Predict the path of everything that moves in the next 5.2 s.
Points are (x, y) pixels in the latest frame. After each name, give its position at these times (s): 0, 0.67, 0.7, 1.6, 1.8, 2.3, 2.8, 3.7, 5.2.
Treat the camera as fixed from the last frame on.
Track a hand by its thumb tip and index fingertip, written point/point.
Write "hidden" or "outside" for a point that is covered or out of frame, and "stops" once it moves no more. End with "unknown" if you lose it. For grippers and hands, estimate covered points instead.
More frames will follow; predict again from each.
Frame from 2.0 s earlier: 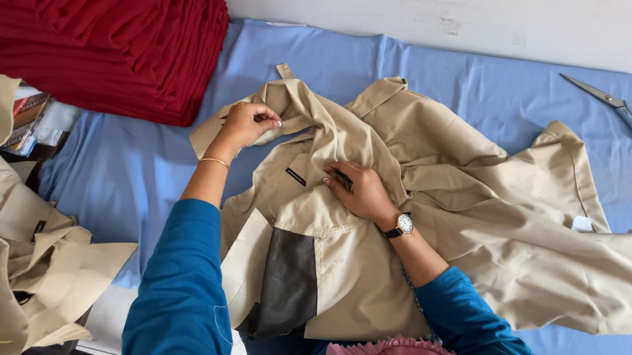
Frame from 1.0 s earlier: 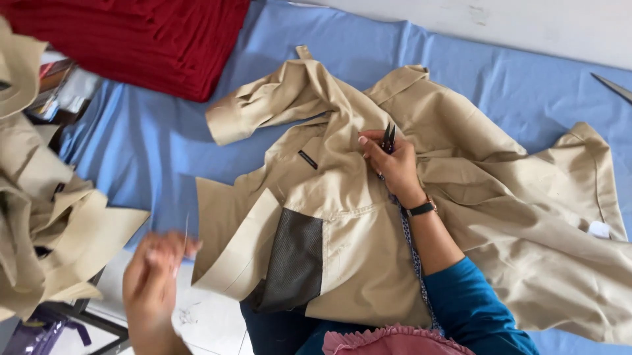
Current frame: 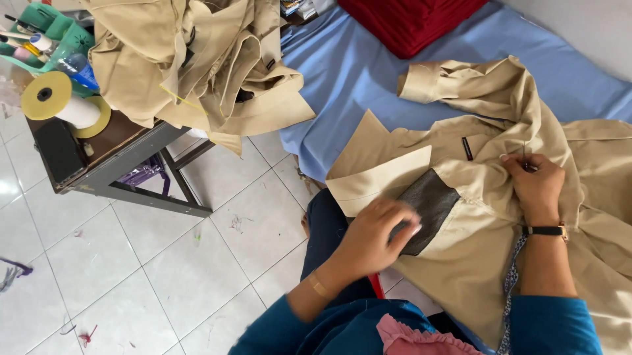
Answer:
beige shirt with dark mesh panel: (568, 212) (566, 242) (569, 239) (559, 241) (561, 237) (563, 240) (570, 249) (567, 246) (575, 248)
black thread snips on a braided cord: (528, 165) (549, 170) (549, 170) outside outside (518, 349) (519, 239) (494, 250) (506, 266)
left hand: (413, 226)/(411, 223) (396, 165)/(386, 155) (397, 165)/(386, 157) (450, 170)/(432, 160) (449, 163)/(440, 168) (434, 158)/(429, 162) (421, 219)/(417, 217) (282, 242)/(272, 236) (475, 171)/(476, 162)
right hand: (504, 157)/(510, 158) (532, 159)/(535, 162) (532, 160)/(536, 163) outside outside (484, 328)/(505, 350) (487, 227)/(498, 227) (490, 241)/(481, 235) (488, 251)/(490, 249)

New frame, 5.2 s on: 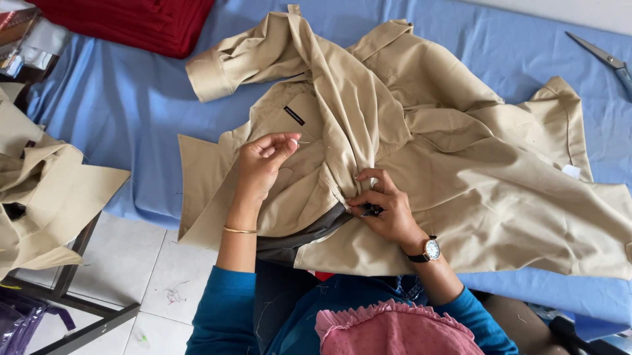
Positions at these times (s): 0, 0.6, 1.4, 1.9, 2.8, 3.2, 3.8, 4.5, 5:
black thread snips on a braided cord: (369, 210) (369, 210) (370, 208) (377, 189) (359, 157) (373, 158) stops
left hand: (298, 142)/(296, 133) (332, 147)/(328, 145) (210, 316)/(193, 316) (352, 179)/(332, 160) (290, 215)/(290, 217) (276, 258)/(269, 242) (331, 149)/(331, 143) (328, 152)/(328, 152) (321, 150)/(323, 149)
right hand: (350, 207)/(351, 203) (351, 207)/(352, 203) (351, 210)/(348, 200) (356, 188)/(373, 169) (339, 157)/(345, 155) (347, 161)/(348, 158) (347, 158)/(348, 156) stops

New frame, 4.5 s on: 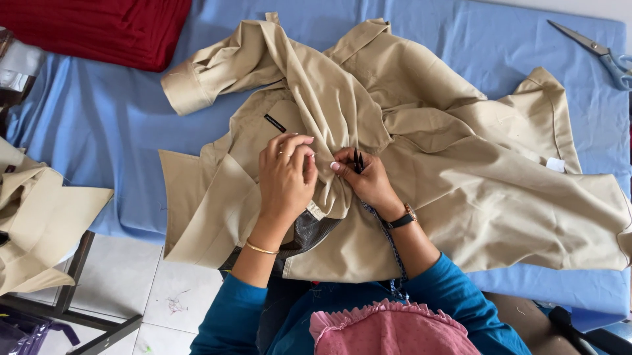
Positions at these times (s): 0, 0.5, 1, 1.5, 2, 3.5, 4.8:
beige shirt with dark mesh panel: (390, 160) (390, 160) (391, 161) (392, 166) (389, 174) (371, 162) (360, 162)
black thread snips on a braided cord: (357, 162) (355, 165) (322, 160) (337, 200) outside hidden (388, 277)
left hand: (310, 159)/(310, 159) (303, 158)/(304, 157) (303, 157)/(304, 155) (292, 169)/(295, 166) (234, 226)/(241, 213) (341, 208)/(327, 159) (345, 214)/(329, 177)
right hand: (331, 163)/(332, 162) (330, 167)/(335, 159) (324, 167)/(336, 165) (325, 208)/(345, 207) outside (494, 124)/(514, 94) (368, 286)/(374, 288)

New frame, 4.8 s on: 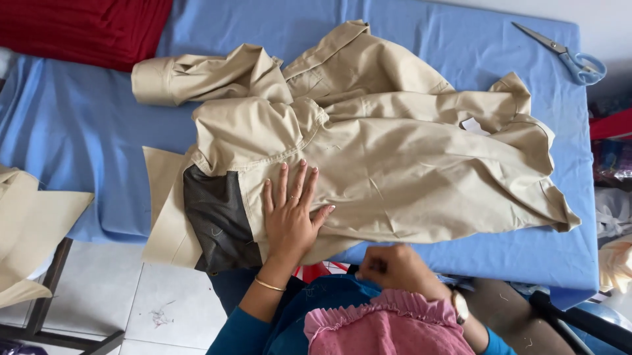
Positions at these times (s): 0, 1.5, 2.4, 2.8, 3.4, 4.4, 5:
beige shirt with dark mesh panel: (346, 153) (350, 154) (340, 161) (332, 160) (335, 155) (340, 156) (341, 155)
black thread snips on a braided cord: (377, 265) (368, 191) (322, 194) (277, 312) (270, 215) (300, 185) (277, 226)
left hand: (333, 205)/(316, 168) (284, 249)/(292, 250) (220, 218)/(209, 215) (205, 232)/(202, 226) (144, 319)/(131, 319) (229, 258)/(232, 257) (251, 233)/(237, 221)
right hand: (358, 274)/(364, 276) (344, 191)/(346, 189) (328, 193)/(313, 191) (262, 324)/(284, 312) (260, 221)/(248, 211) (284, 186)/(278, 188) (269, 223)/(257, 225)

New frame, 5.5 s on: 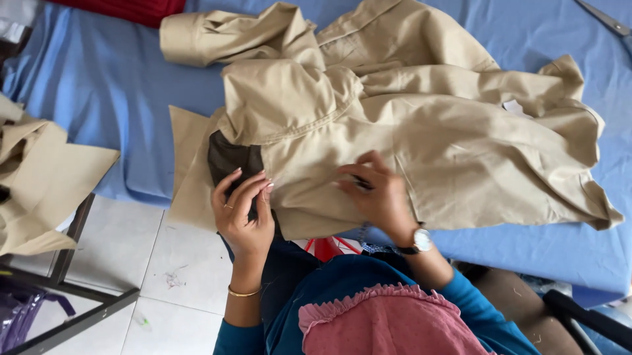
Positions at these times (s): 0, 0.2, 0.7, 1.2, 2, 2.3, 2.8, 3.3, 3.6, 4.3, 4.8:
black thread snips on a braided cord: (361, 182) (373, 191) (331, 252) (350, 220) (299, 181) (327, 180) (295, 182) (322, 179) (313, 182) (299, 180) (299, 180)
left hand: (269, 182)/(270, 181) (269, 182)/(271, 182) (270, 181)/(270, 181) (270, 186)/(270, 186) (278, 192)/(278, 192) (260, 215)/(266, 220) (277, 219)/(282, 223) (287, 182)/(257, 169) (282, 172)/(282, 174) (283, 179)/(287, 179) (283, 181)/(285, 183)
right hand: (338, 183)/(339, 172) (356, 184)/(357, 180) (326, 253)/(324, 256) (332, 232)/(337, 229) (294, 188)/(302, 188) (315, 188)/(332, 188) (293, 189)/(298, 184) (309, 184)/(317, 176) (302, 189)/(309, 182) (290, 187)/(298, 183) (293, 185)/(298, 183)

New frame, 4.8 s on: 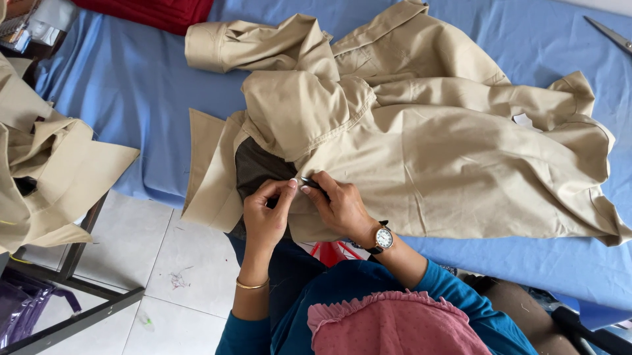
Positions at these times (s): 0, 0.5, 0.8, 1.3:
beige shirt with dark mesh panel: (387, 136) (388, 134) (393, 134) (402, 143)
black thread snips on a braided cord: (312, 183) (375, 195) (362, 191) (395, 220)
left hand: (296, 183)/(299, 186) (297, 176)/(285, 161) (301, 163)/(301, 162) (267, 165)/(270, 165)
right hand: (306, 187)/(311, 186) (351, 193)/(354, 173) (347, 187)/(347, 167) (369, 228)/(375, 225)

